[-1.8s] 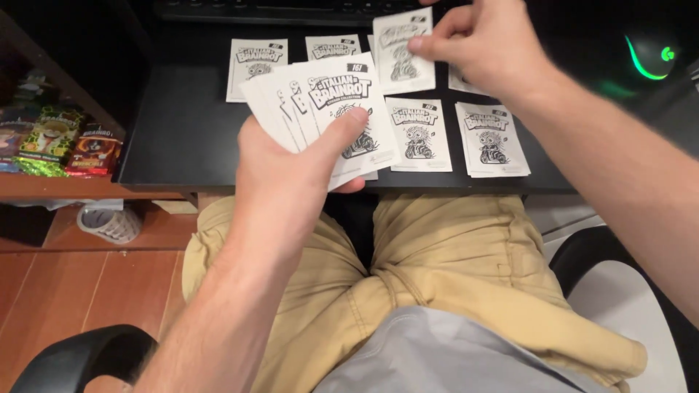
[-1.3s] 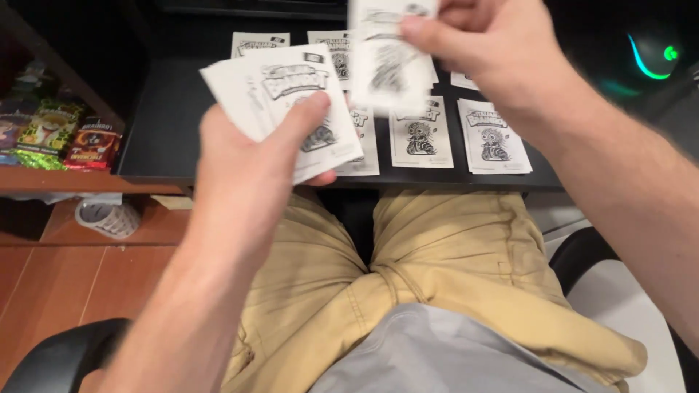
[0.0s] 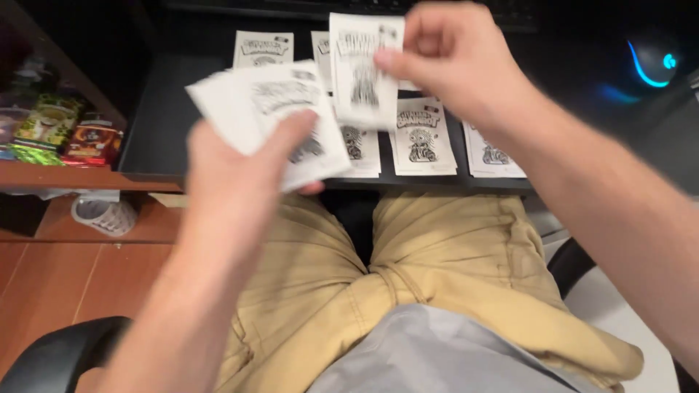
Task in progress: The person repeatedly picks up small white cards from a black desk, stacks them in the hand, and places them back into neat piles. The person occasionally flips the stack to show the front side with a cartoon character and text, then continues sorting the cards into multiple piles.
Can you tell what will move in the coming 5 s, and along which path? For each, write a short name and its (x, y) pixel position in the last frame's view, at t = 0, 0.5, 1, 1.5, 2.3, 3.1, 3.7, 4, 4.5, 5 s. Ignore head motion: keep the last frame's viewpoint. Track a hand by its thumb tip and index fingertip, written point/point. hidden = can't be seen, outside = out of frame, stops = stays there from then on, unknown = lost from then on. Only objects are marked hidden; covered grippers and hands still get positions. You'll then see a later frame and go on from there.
fanned stack of white cards: (273, 120) (221, 122) (255, 125) (291, 128) (255, 123) (326, 140) (307, 137) (314, 137) (316, 141) (325, 112)
white cartoon card: (366, 71) (246, 60) stops
white cartoon card: (300, 122) (244, 126) (424, 65) (474, 63) stops
white cartoon card: hidden hidden (286, 126) (333, 125) (341, 62) (341, 62) (341, 62) (341, 62) (341, 62) hidden
white cartoon card: hidden hidden hidden hidden (293, 121) (403, 58) hidden hidden hidden hidden
white cartoon card: hidden hidden hidden hidden hidden (366, 142) (409, 54) (400, 67) stops
white cartoon card: hidden hidden hidden hidden hidden hidden (328, 142) (345, 139) (496, 141) (492, 146)
white cartoon card: hidden hidden hidden hidden hidden hidden hidden hidden (341, 141) (438, 51)
left hand: (311, 117)/(308, 96) (254, 113)/(249, 93) (291, 117)/(286, 98) (327, 123)/(313, 107) (292, 115)/(286, 102) (356, 137)/(345, 119) (333, 130)/(334, 117) (341, 130)/(332, 119) (346, 137)/(346, 122) (352, 108)/(375, 97)
right hand: (369, 68)/(380, 65) (275, 52)/(264, 33) (418, 55)/(424, 42) (471, 6)/(491, 28) (333, 27)/(347, 43) (485, 86)/(489, 87) (410, 50)/(436, 36) (392, 41)/(392, 45) (484, 124)/(492, 99) (449, 36)/(460, 28)

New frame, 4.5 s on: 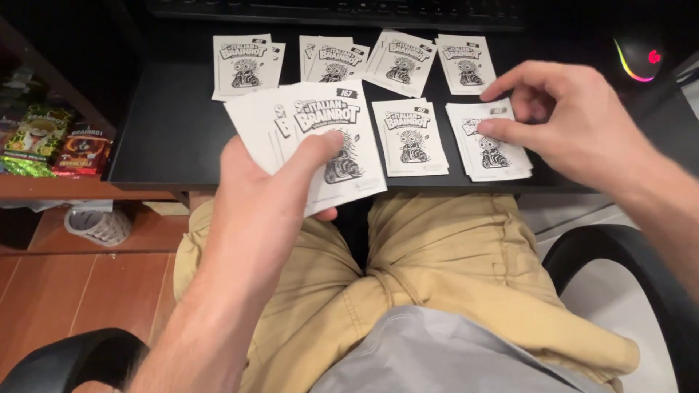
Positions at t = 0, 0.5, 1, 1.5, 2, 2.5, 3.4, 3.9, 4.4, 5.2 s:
fanned stack of white cards: (311, 142) (319, 113) (324, 33) (327, 54) (226, 67) (195, 83) (377, 116) (384, 99) (406, 105) (294, 95)
white cartoon card: (336, 142) (432, 51) (402, 66) (399, 71) (399, 71) (399, 71) hidden hidden hidden hidden
white cartoon card: hidden hidden hidden (346, 62) (357, 99) (253, 154) stops
white cartoon card: hidden hidden hidden hidden (257, 73) (230, 94) (559, 138) stops
white cartoon card: hidden hidden hidden hidden hidden hidden (411, 122) (416, 103) (540, 52) (530, 64)
left hand: (341, 137)/(341, 123) (346, 108)/(370, 97) (315, 50)/(309, 65) (363, 53)/(350, 35) (266, 62)/(247, 45) (221, 66)/(194, 56) (416, 113)/(403, 111) (410, 90)/(384, 86) (443, 101)/(412, 98) (339, 83)/(345, 74)
right hand: (480, 124)/(487, 99) (444, 36)/(454, 28) (427, 54)/(413, 47) (374, 27)/(386, 37) (360, 87)/(369, 56) (298, 89)/(284, 85) (555, 113)/(564, 95) outside/(580, 11) (546, 52)/(555, 18) (476, 49)/(501, 54)

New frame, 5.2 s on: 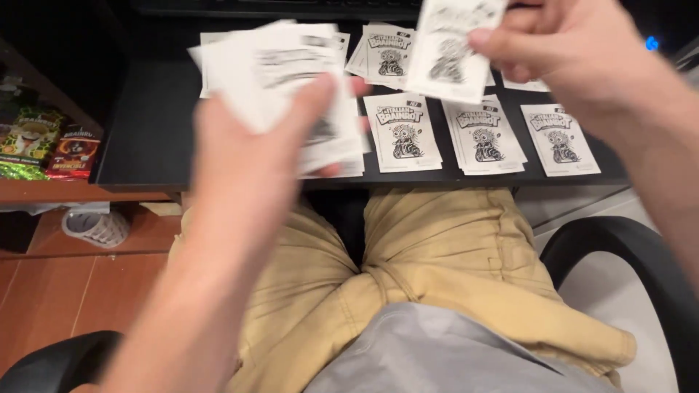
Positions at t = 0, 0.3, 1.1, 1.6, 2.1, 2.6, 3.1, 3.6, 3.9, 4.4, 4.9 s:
fanned stack of white cards: (286, 93) (161, 85) (242, 107) (385, 120) (401, 125) (407, 130) (389, 124) (157, 81) (190, 90) (299, 118) (470, 77)
white cartoon card: (453, 46) (338, 115) (290, 133) (253, 147) (253, 147) (253, 147) (253, 147) hidden hidden hidden hidden
white cartoon card: hidden (189, 92) (315, 110) (551, 138) (544, 139) (544, 139) hidden hidden hidden hidden hidden
white cartoon card: hidden hidden hidden (418, 119) (514, 69) (514, 61) (514, 61) (514, 61) (514, 61) (514, 61) hidden
white cartoon card: hidden hidden hidden hidden (423, 134) (434, 137) (557, 145) (557, 145) (557, 145) hidden hidden
white cartoon card: hidden hidden hidden hidden hidden hidden (427, 129) (250, 131) (249, 158) stops
white cartoon card: hidden hidden hidden hidden hidden hidden hidden (194, 85) (222, 88) (555, 103) (560, 143)
white cartoon card: hidden hidden hidden hidden hidden hidden hidden hidden hidden (326, 121) (518, 81)
left hand: (331, 80)/(338, 70) (191, 70)/(175, 49) (279, 104)/(295, 84) (405, 107)/(410, 116) (432, 115)/(420, 119) (434, 126)/(430, 146) (423, 122)/(401, 102) (189, 63)/(137, 63) (225, 71)/(201, 63) (336, 112)/(328, 101) (500, 80)/(506, 71)
right hand: (472, 41)/(497, 46) (349, 99)/(351, 67) (333, 85)/(339, 89) (544, 123)/(544, 97) (518, 65)/(514, 46) (531, 86)/(548, 79) (496, 54)/(474, 61) (258, 104)/(258, 59) (281, 20)/(286, 62) (563, 74)/(568, 54) (524, 77)/(515, 74)

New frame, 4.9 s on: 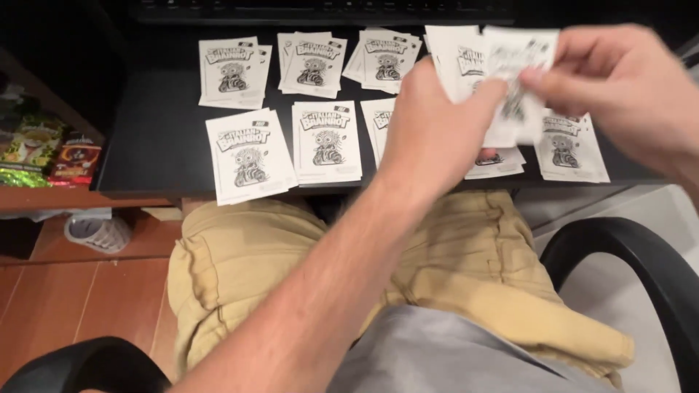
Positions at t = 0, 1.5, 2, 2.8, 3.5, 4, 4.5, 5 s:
fanned stack of white cards: (470, 82) (215, 110) (239, 150) (219, 122) (187, 117) (275, 121) (296, 127) (235, 120)
white cartoon card: (518, 85) (497, 68) (497, 68) (497, 68) (497, 68) hidden hidden hidden
white cartoon card: hidden (258, 109) (422, 110) (392, 137) stops
white cartoon card: hidden hidden (253, 156) (361, 44) hidden hidden hidden hidden
white cartoon card: hidden hidden hidden hidden (211, 119) (457, 49) (444, 53) (425, 57)
white cartoon card: hidden hidden hidden hidden hidden (307, 119) (351, 123) (306, 53)
left hand: (500, 85)/(506, 75) (254, 107)/(240, 87) (262, 160)/(251, 154) (259, 115)/(260, 93) (221, 102)/(206, 88) (294, 116)/(300, 102) (326, 120)/(295, 109) (244, 106)/(266, 84)
right hand: (523, 80)/(514, 77) (302, 43)/(306, 51) (428, 97)/(420, 63) (382, 36)/(385, 23) (278, 47)/(291, 75) (468, 33)/(490, 37) (349, 102)/(382, 108) (306, 42)/(335, 50)

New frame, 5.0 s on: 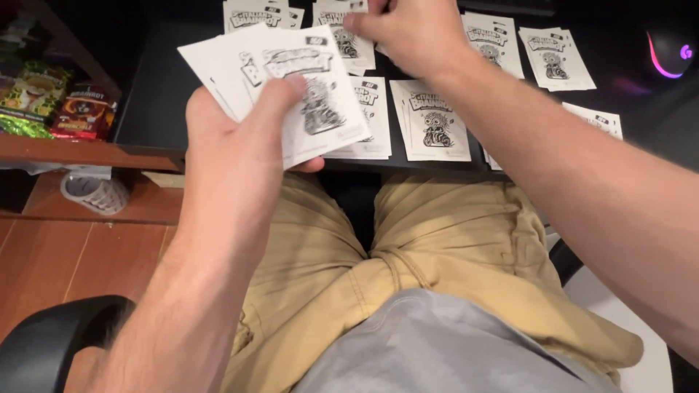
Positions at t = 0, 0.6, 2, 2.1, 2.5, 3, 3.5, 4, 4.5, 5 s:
fanned stack of white cards: (282, 93) (220, 65) (305, 106) (318, 107) (345, 128) (348, 126) (276, 107) (263, 95) (249, 94) (262, 99)
white cartoon card: (315, 94) (337, 79) hidden hidden hidden hidden hidden hidden hidden hidden
white cartoon card: hidden hidden (437, 107) (436, 123) stops
white cartoon card: hidden hidden (336, 115) (350, 111) (441, 84) (493, 54) hidden hidden hidden hidden
white cartoon card: hidden hidden hidden hidden (371, 131) (382, 124) (368, 40) (344, 39) hidden hidden
white cartoon card: hidden hidden hidden hidden hidden hidden (306, 115) (301, 98) (337, 34) (332, 37)
white cartoon card: hidden hidden hidden hidden hidden hidden hidden hidden (284, 99) (393, 46)
left hand: (297, 78)/(315, 59) (270, 56)/(217, 45) (350, 105)/(338, 86) (352, 96)/(304, 99) (373, 116)/(341, 122) (365, 112)/(323, 120) (308, 99)/(316, 81) (291, 85)/(287, 72) (282, 81)/(254, 76) (292, 88)/(288, 73)
right hand: (344, 21)/(374, 33) (334, 52)/(342, 24) (443, 82)/(456, 56) (439, 109)/(444, 75) (456, 77)/(469, 72) (496, 51)/(511, 20) (396, 8)/(428, 24) (353, 2)/(369, 1) (341, 19)/(371, 35) (403, 28)/(410, 36)

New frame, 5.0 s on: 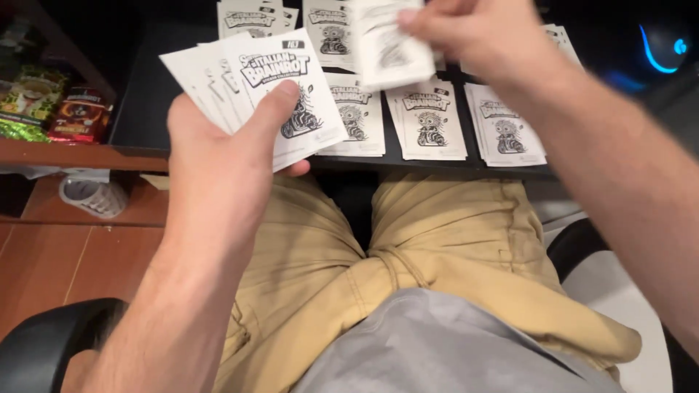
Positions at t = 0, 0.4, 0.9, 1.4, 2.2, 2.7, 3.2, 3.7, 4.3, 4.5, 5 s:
fanned stack of white cards: (260, 96) (282, 97) (302, 111) (374, 133) (287, 104) (311, 116) (333, 115) (217, 92) (210, 86) (212, 93) (314, 115)
white cartoon card: (391, 42) (420, 38) (420, 38) (420, 38) hidden hidden hidden hidden hidden hidden hidden
white cartoon card: (295, 93) (323, 97) (506, 53) (510, 128) hidden hidden hidden hidden hidden hidden hidden
white cartoon card: hidden hidden (333, 116) (410, 137) (333, 28) (333, 28) hidden hidden hidden hidden hidden
white cartoon card: hidden hidden hidden hidden (315, 107) (490, 27) hidden hidden hidden hidden hidden
white cartoon card: hidden hidden hidden hidden hidden (341, 118) (370, 114) (311, 28) hidden hidden hidden
white cartoon card: hidden hidden hidden hidden hidden hidden hidden (247, 99) (259, 83) (378, 48) hidden
white cartoon card: hidden hidden hidden hidden hidden hidden hidden hidden hidden (240, 96) (467, 84)
left hand: (290, 84)/(287, 70) (305, 93)/(294, 73) (339, 111)/(315, 95) (391, 120)/(355, 120) (317, 93)/(312, 82) (346, 112)/(316, 101) (363, 111)/(328, 102) (260, 82)/(249, 73) (245, 78)/(216, 57) (240, 75)/(247, 66) (325, 103)/(314, 90)
right hand: (401, 23)/(408, 32) (423, 6)/(460, 26) (515, 46)/(522, 6) (485, 78)/(472, 93) (329, 36)/(364, 42) (495, 9)/(520, 15) (396, 81)/(397, 74) (335, 4)/(352, 2) (249, 57)/(263, 51) (390, 14)/(404, 14) (466, 57)/(469, 26)

